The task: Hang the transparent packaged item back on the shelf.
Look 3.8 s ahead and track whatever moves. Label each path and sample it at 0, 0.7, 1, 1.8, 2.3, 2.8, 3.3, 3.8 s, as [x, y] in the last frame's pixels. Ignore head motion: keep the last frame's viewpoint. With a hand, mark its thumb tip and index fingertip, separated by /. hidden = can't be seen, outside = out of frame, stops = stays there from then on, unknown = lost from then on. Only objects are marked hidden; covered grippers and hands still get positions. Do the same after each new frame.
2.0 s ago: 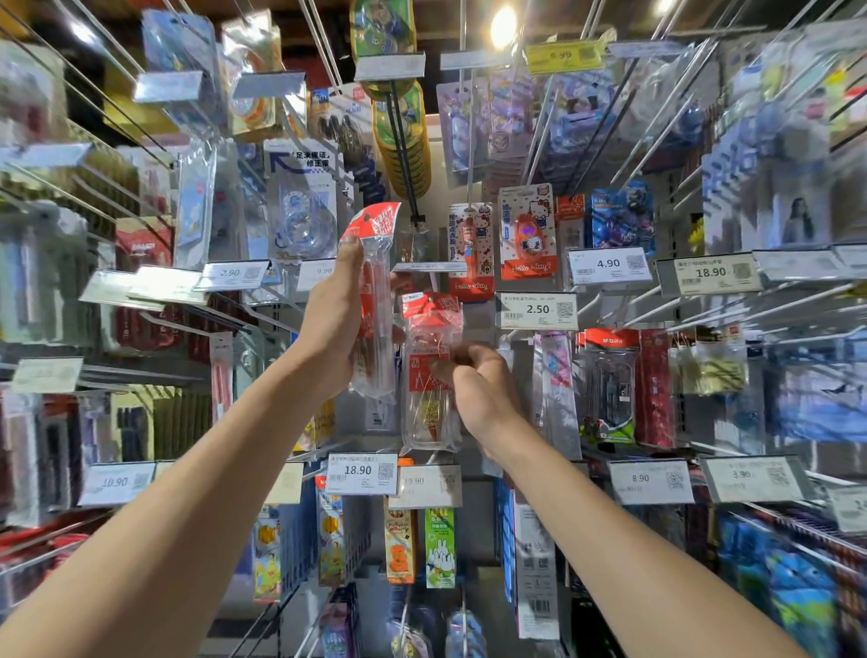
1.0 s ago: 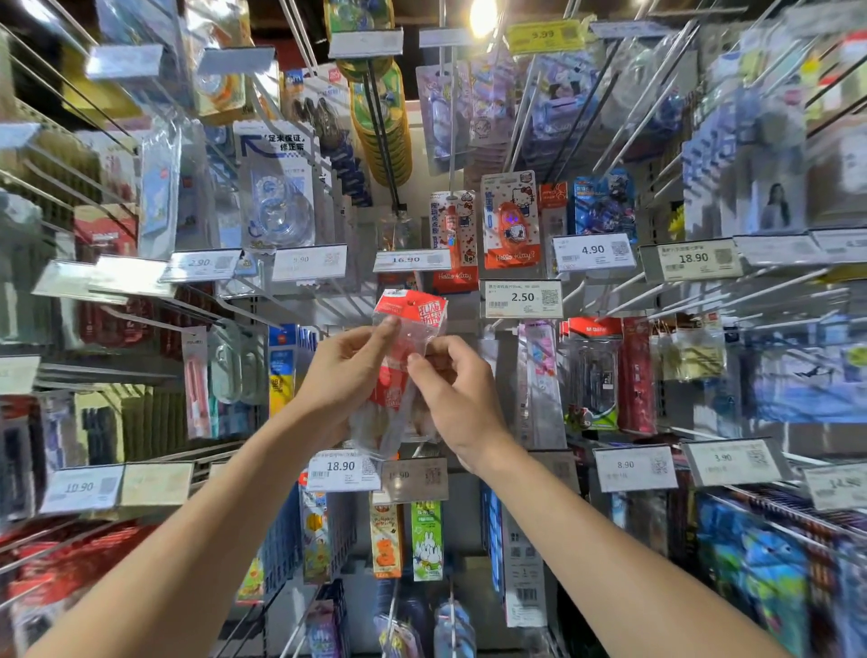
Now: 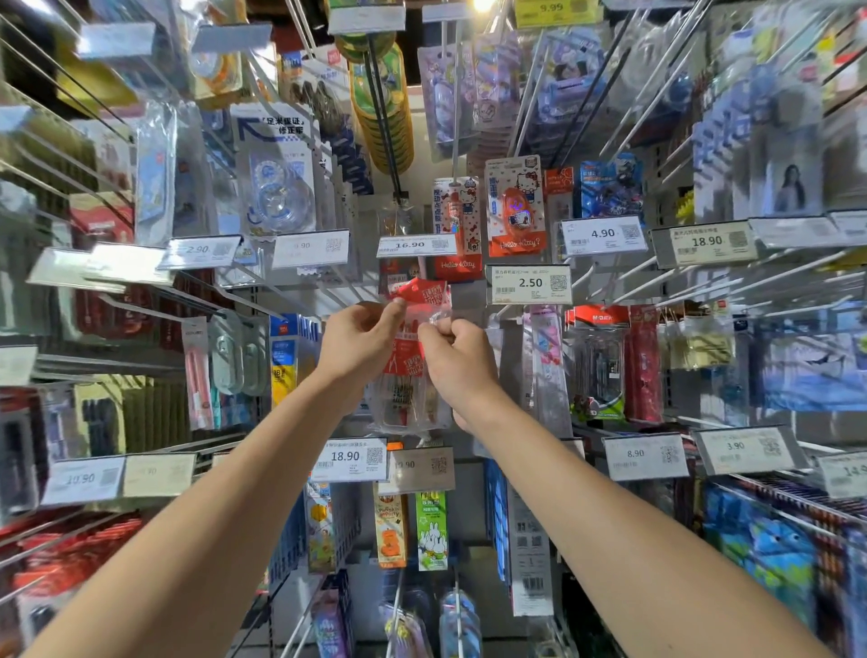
left hand: [400, 289]/[399, 328] [388, 274]/[404, 305] [391, 285]/[401, 319] [407, 345]/[389, 367] [391, 389]/[383, 381] [320, 263]/[319, 268] unknown
right hand: [425, 325]/[427, 345] [433, 318]/[434, 330] [437, 325]/[440, 334] [432, 365]/[439, 378] [429, 376]/[437, 378] [403, 255]/[419, 265] unknown

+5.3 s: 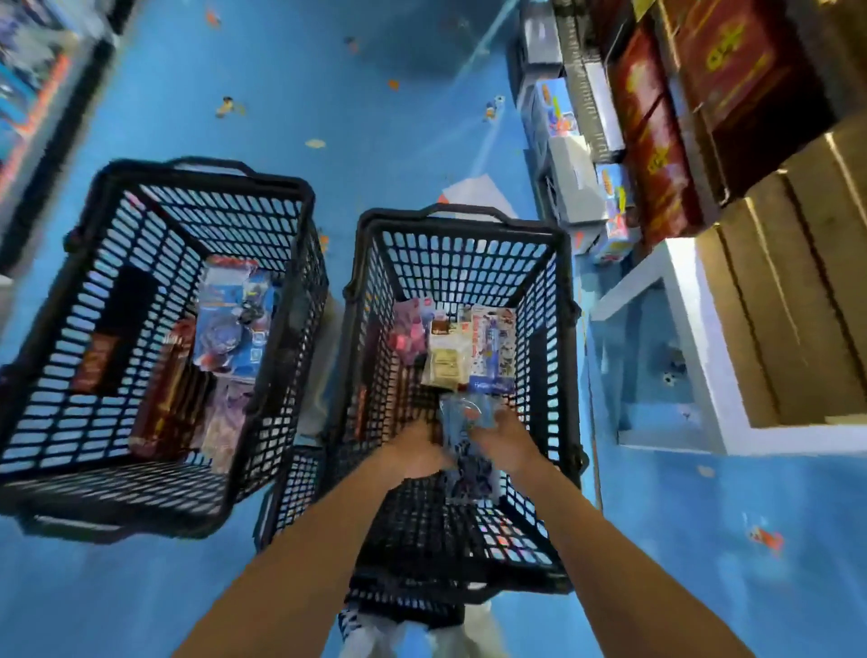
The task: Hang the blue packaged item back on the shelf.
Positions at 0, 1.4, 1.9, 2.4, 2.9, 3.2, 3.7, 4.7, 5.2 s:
blue cartoon stationery pack: [469, 448] [455, 442] [518, 569] hidden hidden hidden hidden hidden hidden
left hand: [453, 483]/[454, 459] [463, 450]/[467, 438] [525, 583]/[539, 562] unknown
right hand: [478, 438]/[479, 432] [460, 432]/[456, 423] [518, 585]/[523, 545] unknown

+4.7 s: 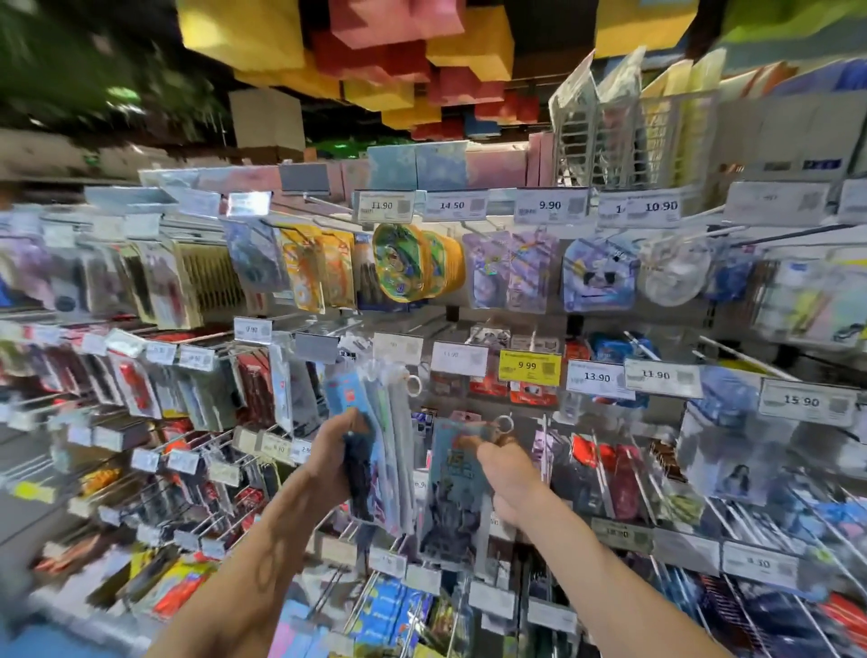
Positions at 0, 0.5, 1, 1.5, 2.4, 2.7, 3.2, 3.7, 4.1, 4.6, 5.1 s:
blue cartoon stationery pack: [455, 491] [418, 444] [391, 414] [403, 412] hidden hidden hidden hidden hidden hidden hidden
blue cartoon stationery pack: [356, 445] [324, 370] [318, 358] [311, 356] [345, 357] [341, 354] [363, 359] [405, 417] [407, 418] [405, 402] [413, 388]
left hand: [371, 436]/[352, 439] [337, 361]/[334, 359] [317, 351]/[355, 348] [303, 352]/[347, 348] [350, 347]/[361, 343] [344, 344]/[367, 343] [351, 326]/[368, 341] [346, 325]/[356, 340] [339, 316]/[341, 338] [341, 316]/[341, 337] [344, 313]/[348, 334]
right hand: [466, 443]/[461, 438] [433, 414]/[421, 410] [394, 374]/[401, 374] [416, 362]/[422, 363] [370, 349]/[371, 367] [356, 352]/[365, 337] [373, 358]/[380, 368] [400, 418]/[411, 419] [416, 429]/[408, 419] [407, 412]/[400, 402] [427, 399]/[410, 401]

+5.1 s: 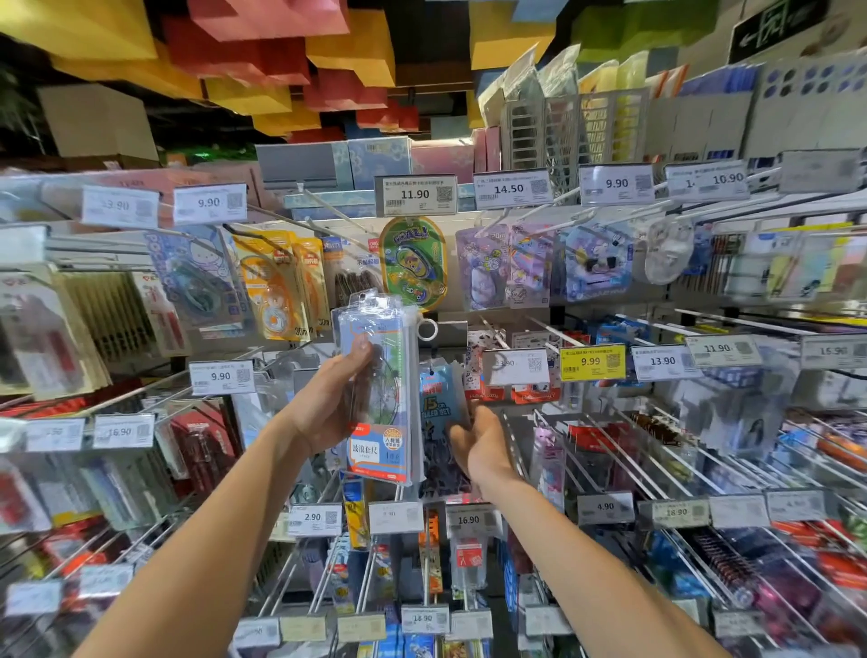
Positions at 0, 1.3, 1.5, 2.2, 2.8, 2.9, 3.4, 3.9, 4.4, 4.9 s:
blue cartoon stationery pack: [440, 411] hidden hidden [437, 387] hidden hidden hidden hidden hidden hidden
clear stationery pack with blue and red label: [378, 396] [392, 394] [399, 398] [455, 469] [442, 443] [442, 444] [445, 440] [444, 413] hidden hidden
clear stationery pack with blue and red label: hidden hidden hidden [378, 393] [378, 393] [379, 394] [382, 395] [381, 394] [387, 394] [440, 449]
left hand: [378, 335]/[387, 360] [369, 332]/[405, 369] [368, 327]/[401, 364] [364, 319]/[390, 361] [360, 322]/[396, 352] [363, 319]/[396, 349] [358, 319]/[399, 347] [359, 327]/[401, 351] [368, 323]/[402, 367] [376, 320]/[382, 362]
right hand: [466, 420]/[447, 427] [427, 388]/[438, 407] [436, 385]/[444, 402] [484, 463]/[468, 453] [465, 436]/[455, 437] [463, 435]/[454, 439] [470, 432]/[456, 435] [470, 412]/[468, 415] [399, 376]/[414, 387] [460, 424]/[453, 419]

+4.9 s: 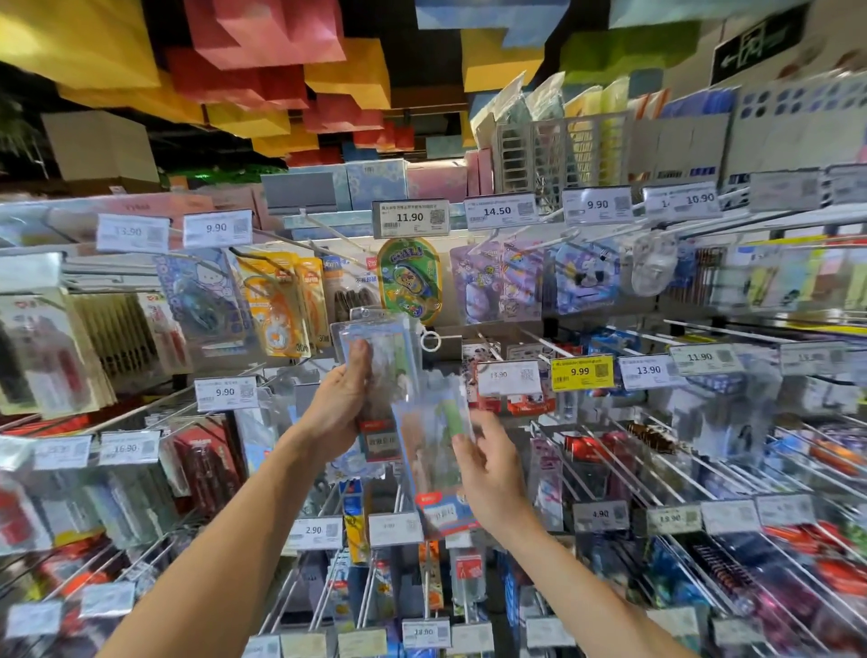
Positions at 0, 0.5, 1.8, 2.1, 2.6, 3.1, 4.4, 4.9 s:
clear stationery pack with blue and red label: [438, 459] [482, 473] [442, 422] hidden hidden hidden hidden hidden
clear stationery pack with blue and red label: [383, 383] [388, 391] [385, 387] [385, 387] [414, 401] [450, 453] [437, 441] [439, 424]
blue cartoon stationery pack: hidden hidden hidden hidden [360, 398] [371, 390] [372, 389] [378, 400]
left hand: [375, 335]/[381, 376] [364, 337]/[370, 375] [367, 336]/[392, 360] [368, 334]/[384, 376] [360, 337]/[397, 362] [343, 333]/[385, 353] [347, 337]/[384, 355] [357, 347]/[389, 360]
right hand: [456, 434]/[450, 430] [501, 465]/[486, 447] [468, 416]/[465, 417] [405, 389]/[414, 403] [430, 392]/[440, 406] [475, 462]/[456, 449] [449, 449]/[440, 442] [470, 412]/[473, 418]

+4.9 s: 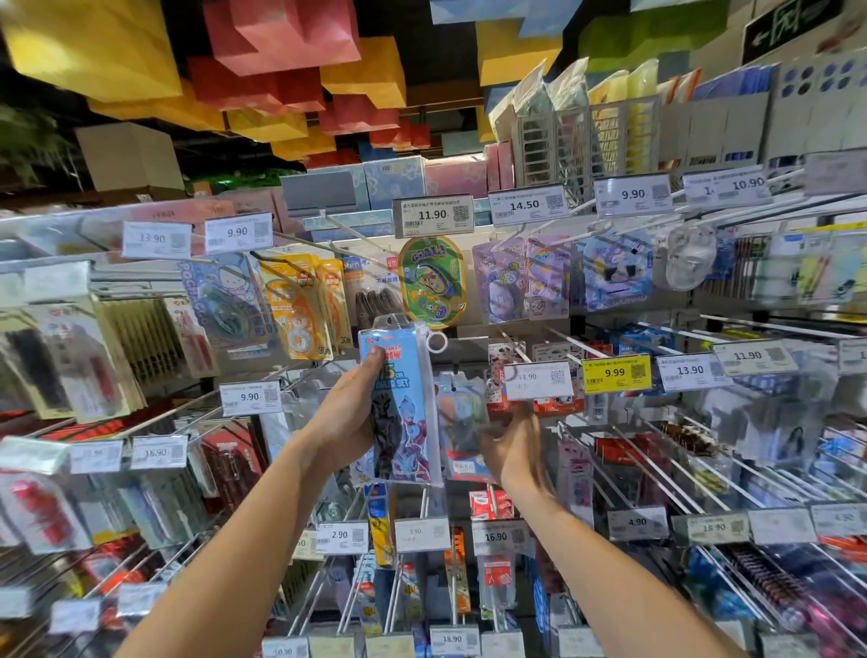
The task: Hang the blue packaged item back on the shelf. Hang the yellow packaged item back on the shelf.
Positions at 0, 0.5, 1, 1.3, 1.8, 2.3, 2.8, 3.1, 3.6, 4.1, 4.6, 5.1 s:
blue cartoon stationery pack: [402, 404] [434, 446] [463, 456] [467, 460] [466, 456] [466, 442] [462, 432] [462, 435] [462, 435] hidden hidden hidden
left hand: [380, 351]/[413, 364] [393, 349]/[418, 360] [379, 343]/[410, 356] [378, 341]/[411, 355] [381, 342]/[411, 358] [382, 341]/[412, 357] [383, 360]/[410, 380] [424, 471]/[417, 470] outside unknown
right hand: [497, 415]/[499, 421] [445, 436]/[442, 438] [477, 453]/[469, 447] [480, 455]/[471, 450] [485, 457]/[466, 438] [489, 444]/[479, 435] [484, 454]/[498, 445] [479, 490]/[476, 489] outside unknown

